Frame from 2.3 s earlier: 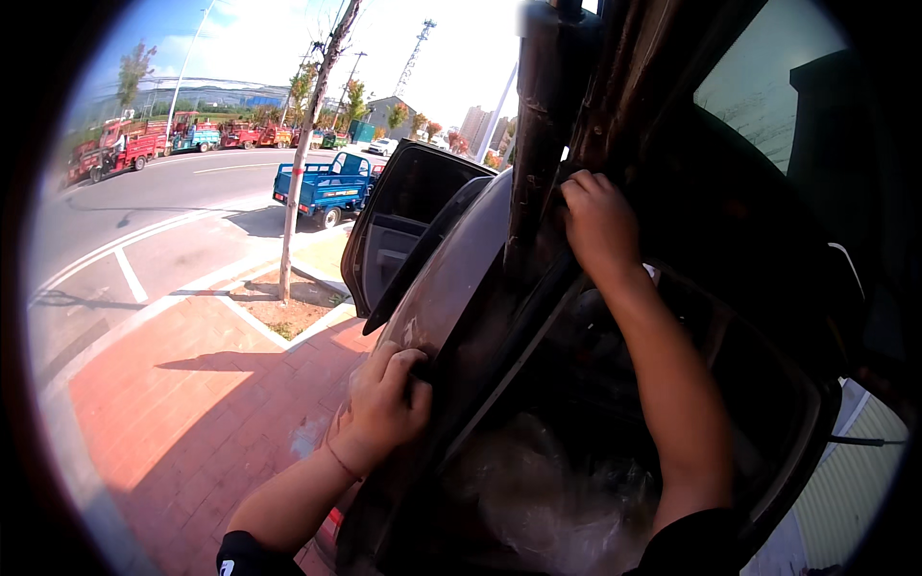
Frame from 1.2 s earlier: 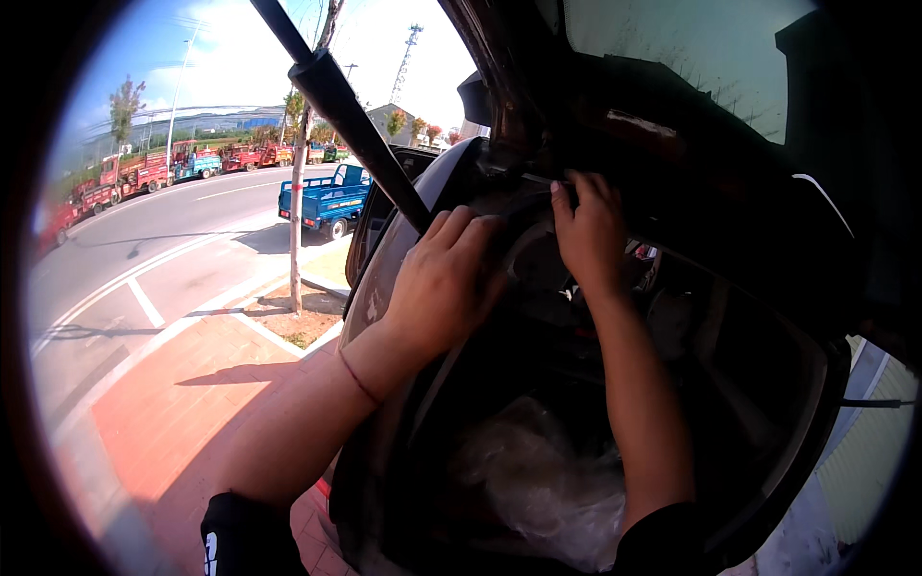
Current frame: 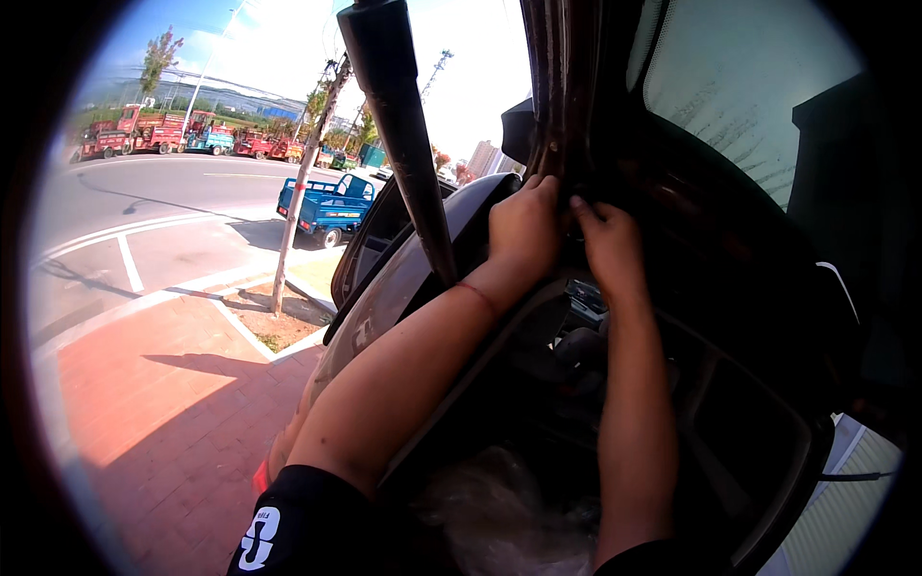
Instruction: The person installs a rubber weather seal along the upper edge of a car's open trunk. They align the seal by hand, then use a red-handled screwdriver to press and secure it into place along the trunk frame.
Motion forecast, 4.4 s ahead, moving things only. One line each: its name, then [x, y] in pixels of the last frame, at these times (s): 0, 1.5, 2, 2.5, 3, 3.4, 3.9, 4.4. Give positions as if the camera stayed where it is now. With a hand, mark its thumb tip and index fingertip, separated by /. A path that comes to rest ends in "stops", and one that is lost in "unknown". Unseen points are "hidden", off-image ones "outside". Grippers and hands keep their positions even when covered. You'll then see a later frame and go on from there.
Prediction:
left hand: [566, 207]/[554, 195] [560, 213]/[553, 186] [574, 217]/[566, 203] [560, 205]/[552, 193] [561, 203]/[556, 191] [562, 210]/[548, 188] [571, 232]/[561, 192] [553, 240]/[554, 213]
right hand: [575, 197]/[576, 222] [582, 191]/[598, 206] [572, 201]/[575, 206] [589, 220]/[594, 207] [573, 199]/[575, 195] [577, 197]/[575, 203] [582, 192]/[581, 202] [585, 192]/[581, 211]

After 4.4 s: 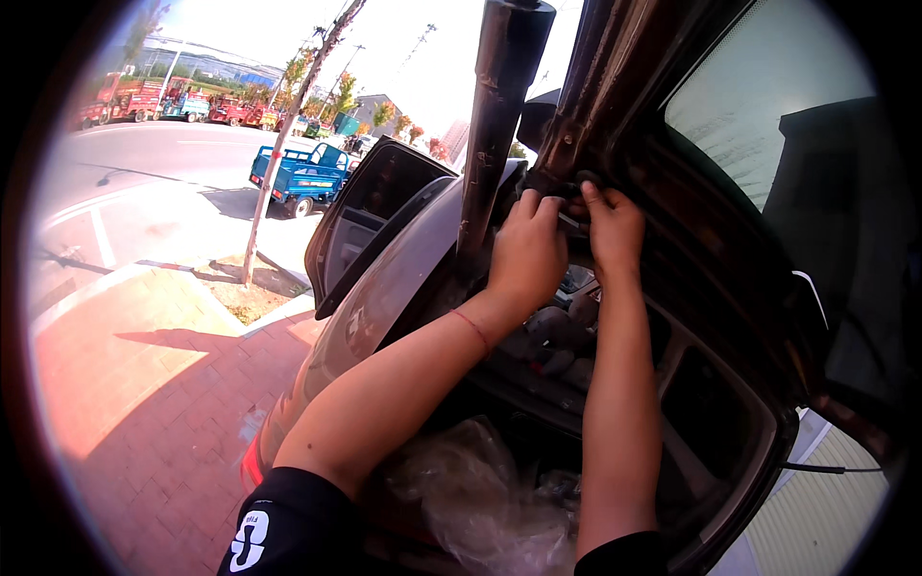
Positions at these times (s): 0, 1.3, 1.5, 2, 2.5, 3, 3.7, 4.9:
black rubber seal: [573, 187] hidden hidden hidden [575, 185] [593, 202] [619, 203] [609, 190]
left hand: [555, 223]/[557, 198] [583, 165]/[575, 175] [580, 163]/[567, 174] [568, 174]/[560, 164] [563, 238]/[574, 195] [416, 430]/[440, 409] [402, 447]/[428, 430] [594, 195]/[583, 182]
right hand: [586, 180]/[579, 197] [588, 180]/[577, 199] [580, 172]/[576, 196] [579, 180]/[571, 193] [576, 184]/[573, 195] [606, 193]/[604, 203] [619, 195]/[620, 207] [620, 188]/[606, 201]

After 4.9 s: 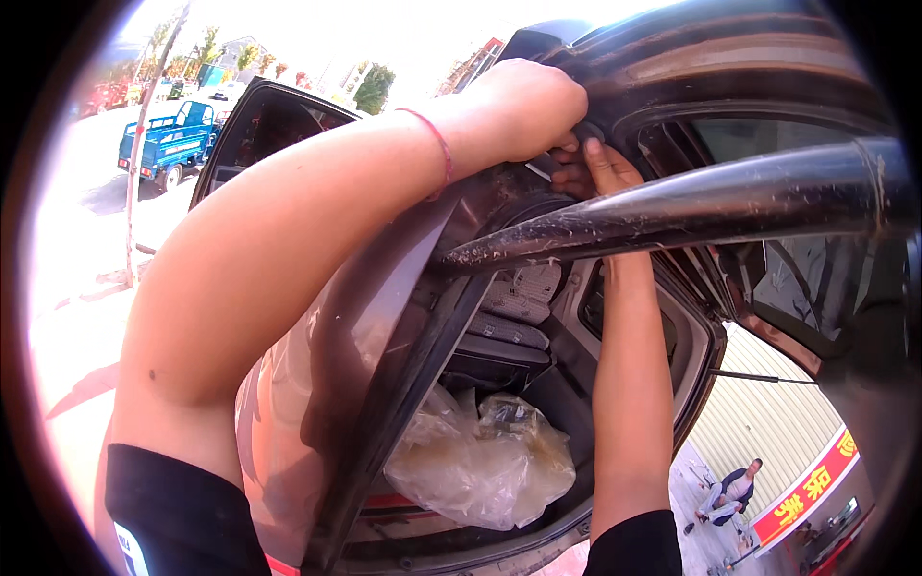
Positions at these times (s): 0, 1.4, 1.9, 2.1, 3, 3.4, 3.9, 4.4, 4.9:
black rubber seal: [581, 137] [558, 121] [549, 121] [554, 122] [551, 124] [551, 127] [560, 122] hidden hidden
left hand: [566, 142]/[549, 125] [541, 115]/[526, 104] [533, 116]/[516, 107] [542, 116]/[523, 107] [545, 123]/[523, 110] [549, 117]/[518, 105] [554, 117]/[525, 103] [530, 127]/[500, 97] [540, 119]/[521, 101]
right hand: [596, 136]/[570, 146] [568, 131]/[551, 141] [553, 127]/[536, 137] [580, 122]/[548, 133] [575, 121]/[547, 137] [567, 123]/[542, 144] [580, 125]/[550, 142] [541, 336]/[537, 325] [352, 497]/[341, 500]

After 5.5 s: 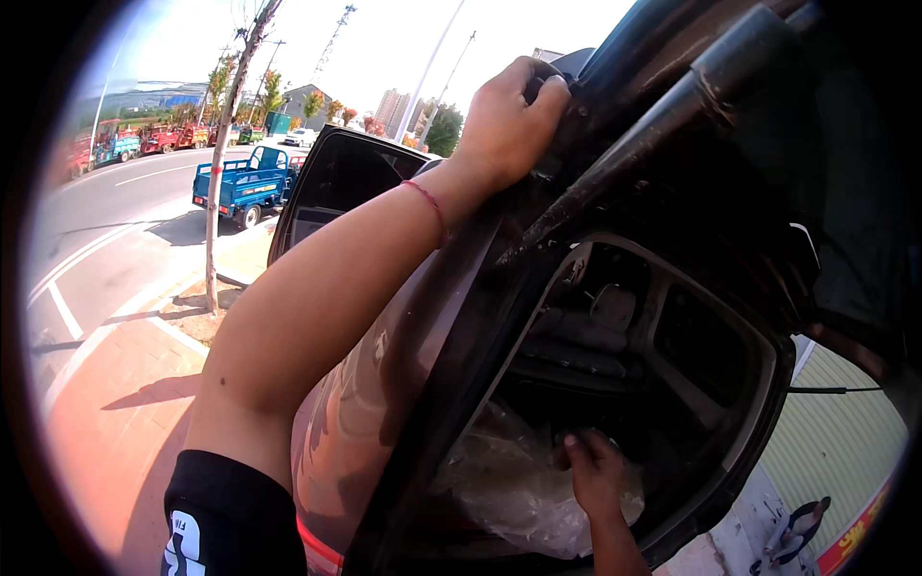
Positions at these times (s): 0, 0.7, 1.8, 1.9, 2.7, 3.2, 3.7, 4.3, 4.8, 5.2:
red-handled screwdriver: hidden hidden outside outside outside outside [382, 513] [603, 201] [613, 195] [618, 188]
left hand: [555, 89]/[549, 86] [413, 420]/[423, 412] outside outside outside outside [369, 543]/[378, 505] [523, 189]/[516, 184] [516, 183]/[523, 178] [524, 180]/[534, 173]
right hand: [563, 438]/[556, 438] [624, 174]/[628, 198] outside outside outside outside outside [592, 214]/[604, 225] [604, 213]/[606, 227] [604, 210]/[603, 224]

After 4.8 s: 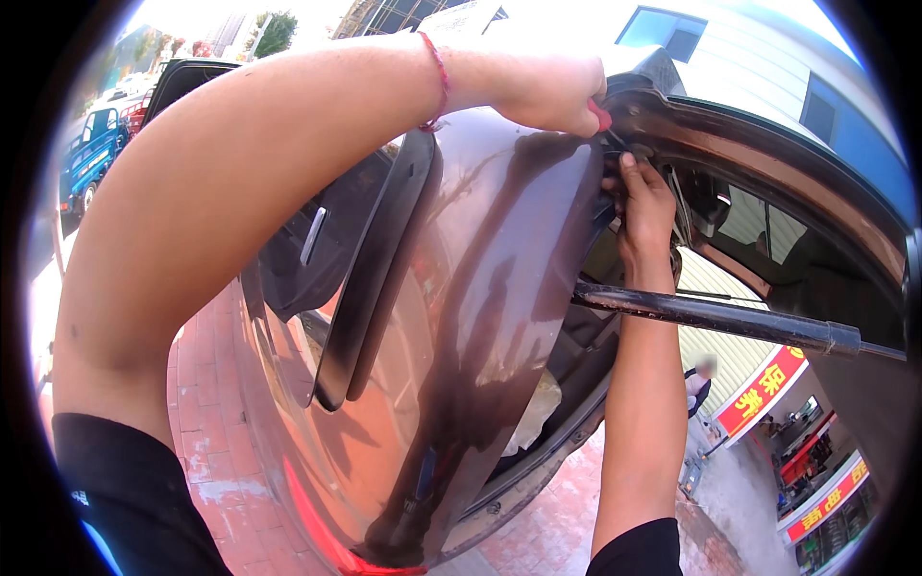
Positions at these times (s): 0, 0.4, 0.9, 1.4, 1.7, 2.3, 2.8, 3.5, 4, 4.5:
red-handled screwdriver: [602, 121] [605, 113] [607, 127] [613, 119] [591, 151] [535, 233] [597, 358] [555, 348] [420, 437] [567, 340]
black rubber seal: [617, 154] [624, 155] [637, 151] [639, 150] [645, 149] [630, 154] [642, 154] [637, 157] [663, 163] hidden
left hand: [589, 123]/[573, 108] [589, 117]/[579, 103] [590, 132]/[567, 120] [602, 125]/[584, 112] [614, 154]/[593, 134] [549, 293]/[538, 243] [553, 382]/[552, 333] [541, 371]/[545, 325] [508, 462]/[500, 433] [571, 300]/[598, 255]
right hand: [624, 153]/[612, 161] [627, 152]/[614, 160] [634, 146]/[615, 160] [634, 147]/[615, 164] [633, 144]/[619, 162] [629, 150]/[619, 168] [653, 151]/[633, 166] [637, 154]/[623, 171] [632, 331]/[599, 317] [607, 360]/[616, 340]

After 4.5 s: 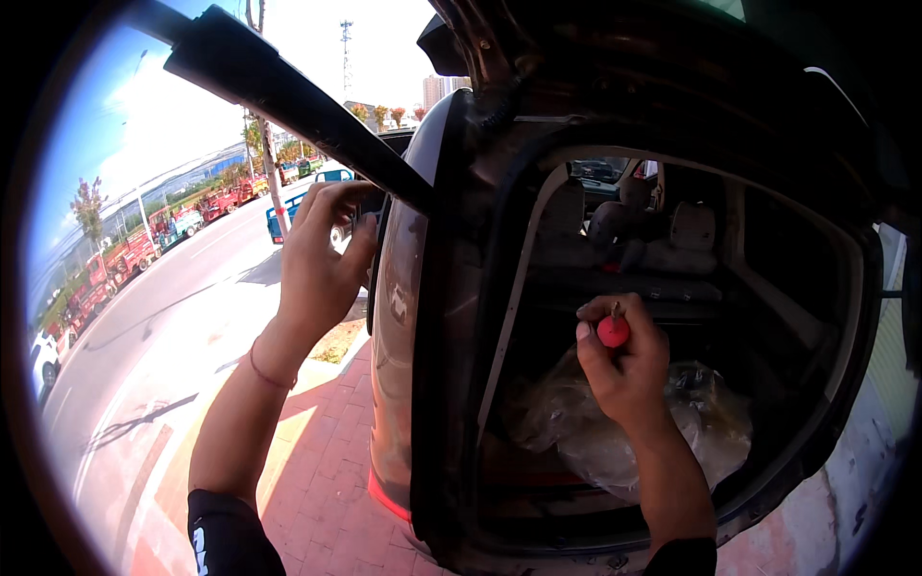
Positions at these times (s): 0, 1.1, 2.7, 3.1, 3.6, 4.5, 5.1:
red-handled screwdriver: [614, 328] [522, 73] [477, 55] [456, 111] [445, 129] [430, 135] [431, 138]
black rubber seal: hidden [499, 104] hidden [550, 80] [563, 78] [563, 78] [555, 80]
left hand: [382, 229]/[380, 194] [501, 141]/[492, 119] [485, 77]/[507, 78] [424, 46]/[454, 43] [419, 58]/[453, 56] [416, 66]/[448, 66] [425, 73]/[455, 70]
right hand: [570, 326]/[583, 300] [503, 95]/[492, 84] [475, 119]/[504, 90] [572, 70]/[590, 84] [562, 72]/[593, 82] [577, 75]/[596, 95] [548, 82]/[597, 89]

